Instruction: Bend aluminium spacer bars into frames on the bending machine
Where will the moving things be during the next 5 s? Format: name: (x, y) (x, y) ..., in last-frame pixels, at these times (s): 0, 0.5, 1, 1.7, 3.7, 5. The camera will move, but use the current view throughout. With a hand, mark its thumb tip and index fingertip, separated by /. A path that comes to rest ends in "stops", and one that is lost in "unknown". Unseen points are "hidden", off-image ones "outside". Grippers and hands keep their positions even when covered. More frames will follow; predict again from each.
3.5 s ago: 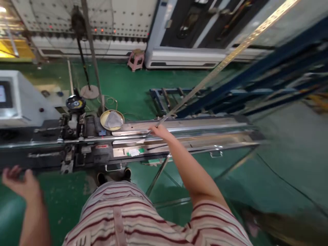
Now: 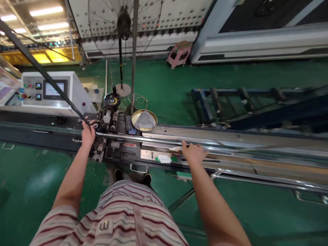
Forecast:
aluminium spacer bar frame: (141, 139) (191, 143) (157, 130) (72, 131) (169, 146) (258, 136)
right hand: (183, 142)/(189, 147) (220, 139)/(243, 137) (149, 133)/(146, 136) (68, 135)/(69, 138) (218, 147)/(222, 153) (242, 136)/(235, 139)

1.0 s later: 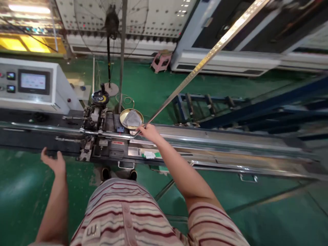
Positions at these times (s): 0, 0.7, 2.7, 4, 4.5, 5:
aluminium spacer bar frame: (146, 125) (58, 127) (156, 140) (221, 130) (154, 130) (85, 133)
left hand: (61, 152)/(46, 148) (11, 173)/(5, 169) (115, 129)/(110, 120) unknown
right hand: (140, 128)/(136, 131) (53, 131)/(54, 134) (194, 140)/(196, 146) (211, 130)/(206, 133) (148, 133)/(145, 135) (80, 139)/(80, 141)

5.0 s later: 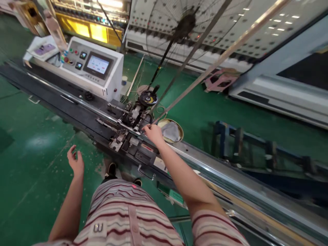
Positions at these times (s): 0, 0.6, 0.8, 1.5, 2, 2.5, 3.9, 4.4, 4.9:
aluminium spacer bar frame: (153, 124) (114, 107) (142, 117) outside outside outside outside outside outside
left hand: (79, 151)/(75, 146) (59, 134)/(54, 129) (75, 120)/(70, 116) (258, 172)/(217, 143) outside outside outside outside outside
right hand: (146, 128)/(142, 130) (108, 109)/(106, 111) (135, 117)/(133, 121) outside outside outside outside/(323, 227) outside/(323, 227) (325, 228)/(316, 223)

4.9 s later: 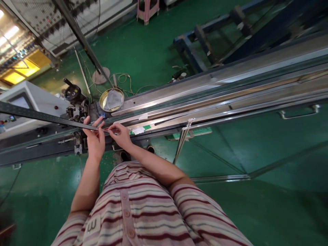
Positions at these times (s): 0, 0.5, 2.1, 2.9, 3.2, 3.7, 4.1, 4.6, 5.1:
aluminium spacer bar frame: (124, 124) (122, 128) (111, 131) (109, 129) (129, 120) (154, 116) (177, 97) (148, 102) (84, 127)
left hand: (102, 128)/(91, 118) (99, 129)/(88, 117) (87, 131)/(82, 120) (87, 129)/(80, 118) (96, 127)/(81, 116) (102, 120)/(82, 105) (112, 96)/(90, 78) (93, 101)/(76, 84) (32, 130)/(18, 121)
right hand: (109, 130)/(109, 130) (124, 131)/(124, 131) (130, 133)/(130, 133) (133, 129)/(134, 129) (185, 109)/(187, 108) (208, 105)/(207, 104) (239, 77)/(238, 78) (204, 84)/(205, 84) (124, 115)/(135, 115)

